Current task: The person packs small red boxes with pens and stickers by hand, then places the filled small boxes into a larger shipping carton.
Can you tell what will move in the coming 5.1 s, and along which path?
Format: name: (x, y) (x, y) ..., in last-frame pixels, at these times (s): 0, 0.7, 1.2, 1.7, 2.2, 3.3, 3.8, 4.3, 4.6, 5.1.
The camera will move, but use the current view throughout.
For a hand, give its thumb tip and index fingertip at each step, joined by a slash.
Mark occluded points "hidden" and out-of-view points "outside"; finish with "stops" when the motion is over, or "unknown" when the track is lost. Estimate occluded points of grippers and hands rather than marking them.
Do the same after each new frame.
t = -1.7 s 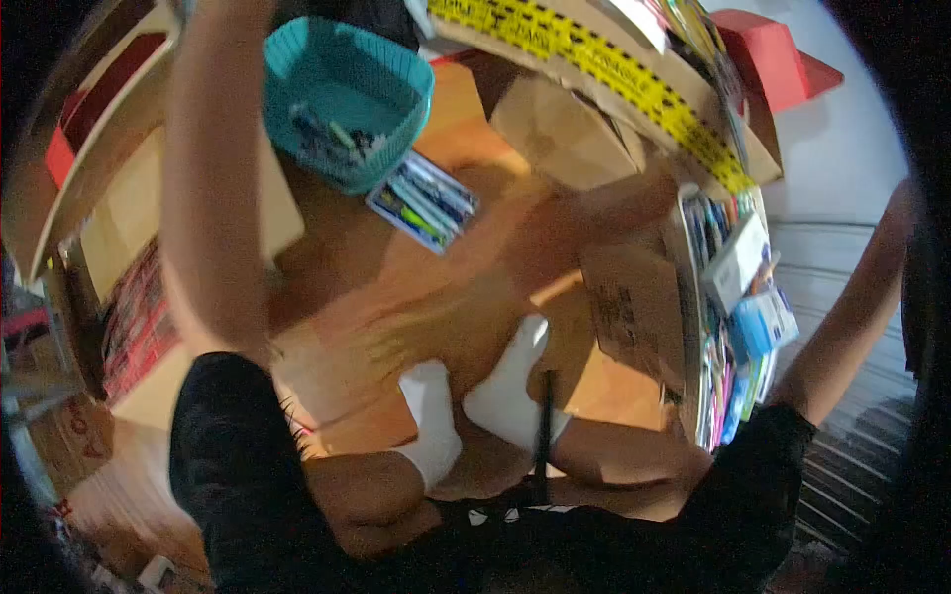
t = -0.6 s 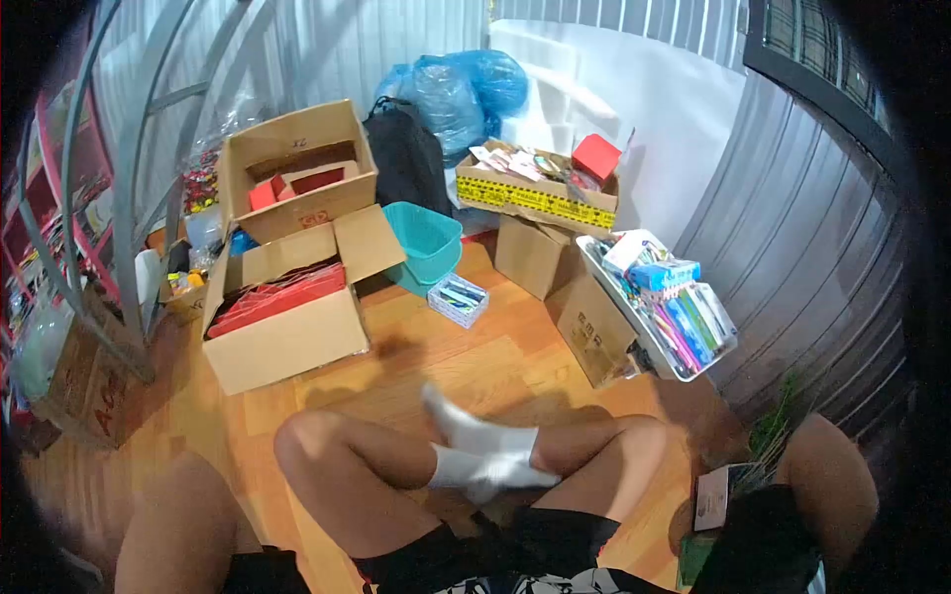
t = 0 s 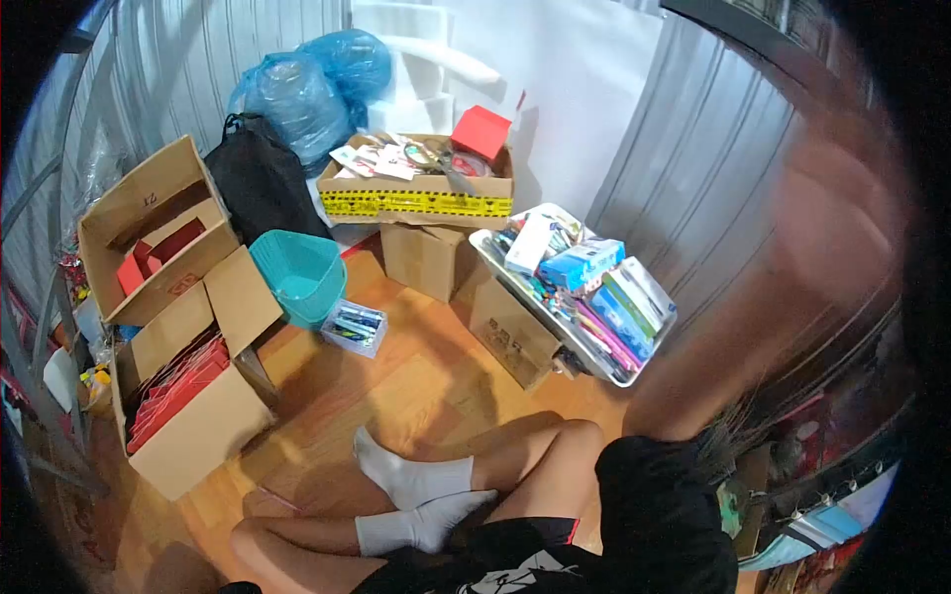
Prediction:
small red mailer box: (481, 134) (484, 123) (435, 372) (428, 454) (452, 435) (441, 417) (440, 414) (446, 417) (444, 422) (435, 418)
blue pen pack: (621, 322) (621, 322) (621, 322) (621, 322) (621, 322) (621, 322) (621, 322) (610, 304) (614, 298) (470, 431)
left hand: (414, 491)/(437, 493) (439, 500)/(417, 468) (345, 459)/(330, 421) (431, 509)/(392, 473) (386, 452)/(375, 433) (412, 429)/(395, 407) (411, 430)/(398, 395) (410, 435)/(390, 412) (417, 454)/(394, 429) (418, 455)/(393, 429)
right hand: (820, 155)/(757, 36) (477, 146)/(497, 111) (464, 447)/(486, 379) (473, 481)/(510, 415) (540, 422)/(558, 394) (478, 419)/(483, 400) (475, 420)/(482, 400) (612, 320)/(623, 306) (616, 322)/(627, 305) (486, 448)/(473, 425)

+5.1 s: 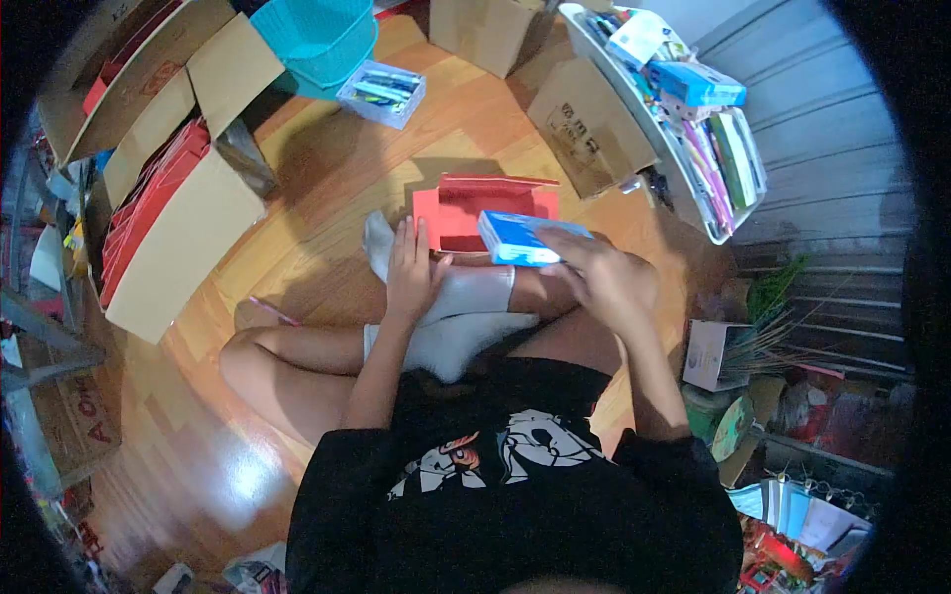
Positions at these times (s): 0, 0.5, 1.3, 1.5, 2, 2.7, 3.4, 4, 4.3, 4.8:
blue pen pack: (530, 239) (479, 212) (479, 211) (483, 207) (483, 207) (483, 207) (483, 207) (483, 207) (483, 207) hidden
white illustrated sticker card: outside outside outside outside outside outside (488, 228) (478, 212) stops
left hand: (448, 258)/(422, 221) (449, 257)/(421, 219) (444, 249)/(420, 216) (404, 210)/(388, 189) (409, 113)/(406, 97) outside (456, 215)/(442, 234) (440, 196)/(420, 190) (434, 215)/(417, 210) (475, 223)/(460, 205)
right hand: (554, 269)/(545, 233) (486, 231)/(466, 219) (485, 247)/(479, 217) (539, 302)/(533, 264) (531, 293)/(536, 256) (528, 297)/(533, 260) (530, 294)/(536, 260) (542, 263)/(554, 237) (547, 233)/(556, 214) (510, 240)/(514, 219)

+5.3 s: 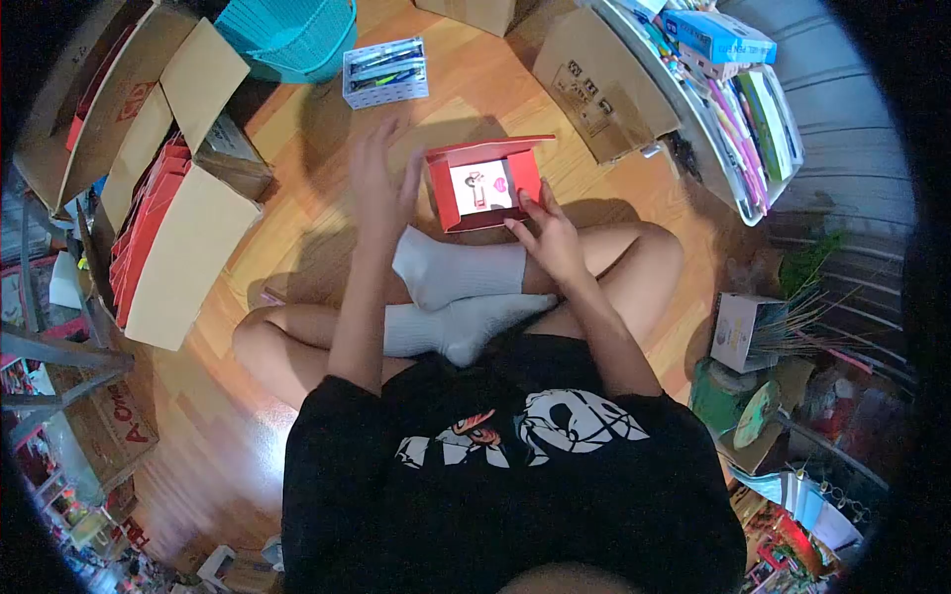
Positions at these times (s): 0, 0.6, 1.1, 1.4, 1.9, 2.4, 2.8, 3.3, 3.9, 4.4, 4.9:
small red mailer box: (484, 184) (488, 185) (485, 182) (484, 182) (480, 179) (480, 178) (481, 177) (479, 179) (484, 178) (477, 165) (477, 165)
small red mailer box: (101, 71) (101, 71) (101, 71) (101, 71) (101, 71) (101, 71) (101, 71) (101, 71) (101, 71) (103, 69) (89, 55)
left hand: (426, 152)/(411, 131) (468, 223)/(467, 191) (457, 221)/(466, 194) (460, 219)/(468, 193) (480, 220)/(471, 190) (477, 217)/(469, 190) (446, 222)/(465, 192) (464, 230)/(464, 196) (463, 227)/(469, 194) unknown
right hand: (512, 223)/(524, 195) (524, 219)/(525, 197) (527, 216)/(532, 189) (532, 213)/(530, 196) (516, 216)/(504, 178) (516, 214)/(505, 180) (515, 215)/(505, 180) (519, 215)/(509, 177) (521, 222)/(515, 173) (527, 240)/(545, 186) (512, 239)/(532, 181)

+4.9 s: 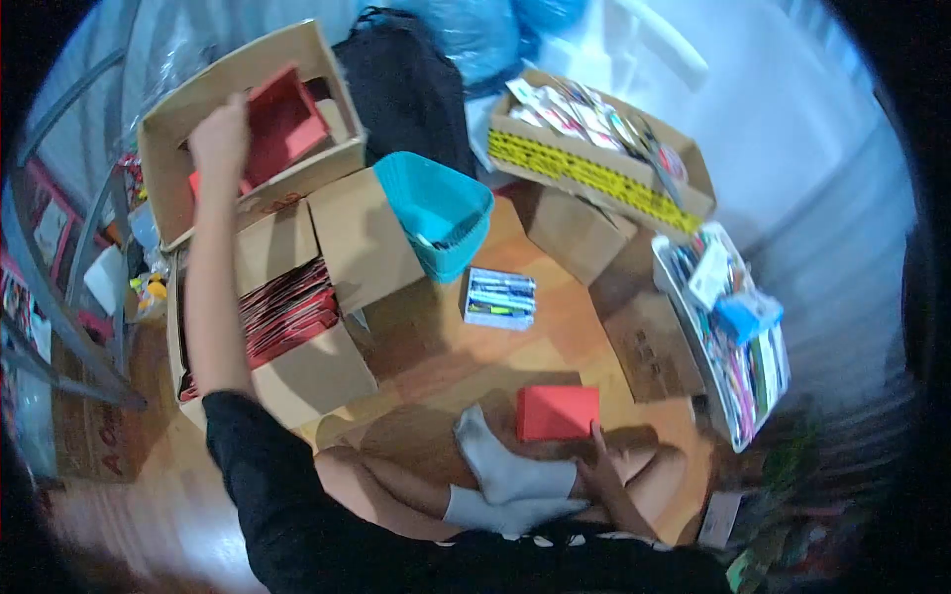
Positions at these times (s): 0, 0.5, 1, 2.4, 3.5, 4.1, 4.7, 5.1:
small red mailer box: (279, 126) (444, 392) (437, 395) stops
small red mailer box: (199, 183) (199, 183) (199, 183) (199, 183) (292, 218) (281, 211) (294, 198) (324, 201)
large open shipping carton: (250, 131) (250, 131) (250, 131) (276, 161) (288, 183) stops
left hand: (234, 113)/(233, 111) (373, 395)/(357, 388) (308, 320)/(283, 304) (237, 176)/(234, 180) (305, 273)/(293, 230) (309, 251)/(269, 213) (280, 226)/(278, 245) (307, 257)/(310, 256)
right hand: (572, 461)/(594, 421) (572, 458)/(589, 415) (577, 429)/(592, 396) (572, 429)/(588, 396) (573, 428)/(588, 396) (577, 437)/(592, 403) (576, 471)/(581, 463) (576, 465)/(582, 460)

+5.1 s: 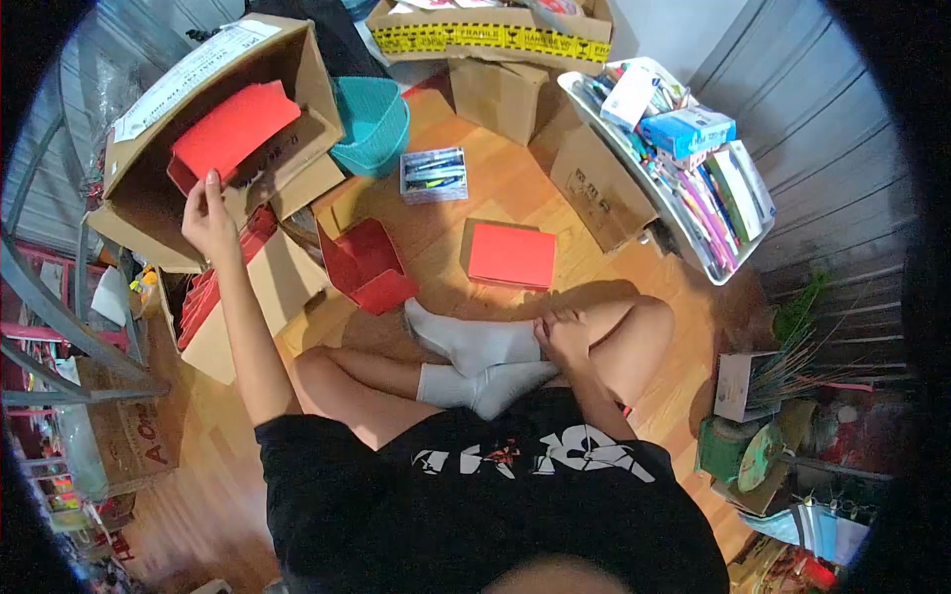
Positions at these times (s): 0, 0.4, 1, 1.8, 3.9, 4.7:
small red mailer box: (511, 255) (511, 255) (535, 257) (536, 257) hidden (534, 251)
small red mailer box: (232, 137) (410, 296) (433, 233) stops
large open shipping carton: (220, 137) (220, 137) (220, 144) (115, 427) hidden (715, 457)
left hand: (209, 173)/(216, 174) (335, 230)/(346, 245) (162, 111)/(149, 83) unknown
right hand: (539, 322)/(546, 317) (532, 300)/(563, 239) (539, 295)/(559, 243) (541, 285)/(568, 244) unknown

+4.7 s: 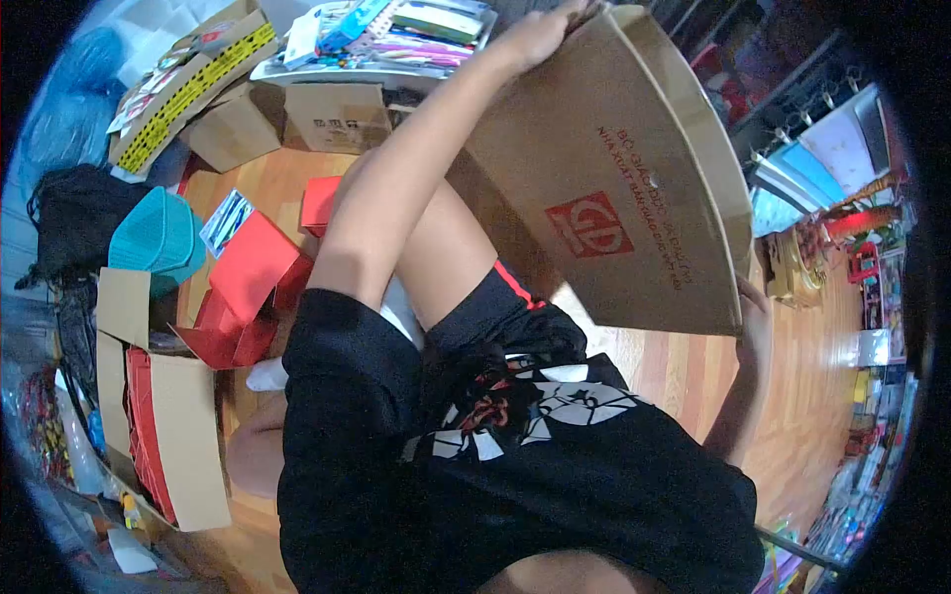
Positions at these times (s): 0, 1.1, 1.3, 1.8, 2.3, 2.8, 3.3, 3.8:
small red mailer box: (321, 205) (321, 205) (328, 197) (340, 203) (500, 65) (545, 161) (523, 155) (526, 151)
large open shipping carton: (609, 186) (539, 181) (542, 180) (557, 189) (576, 204) (559, 197) stops
left hand: (579, 0)/(571, 23) (230, 268)/(231, 227) (301, 241)/(303, 177) (337, 235)/(329, 176) (494, 103)/(468, 27) (554, 178)/(537, 124) (528, 190)/(525, 140) (748, 391)/(759, 362)
right hand: (733, 290)/(726, 270) (635, 248)/(639, 248) (640, 245)/(650, 226) (656, 298)/(649, 269) (689, 217)/(703, 211) (637, 314)/(661, 319) stops

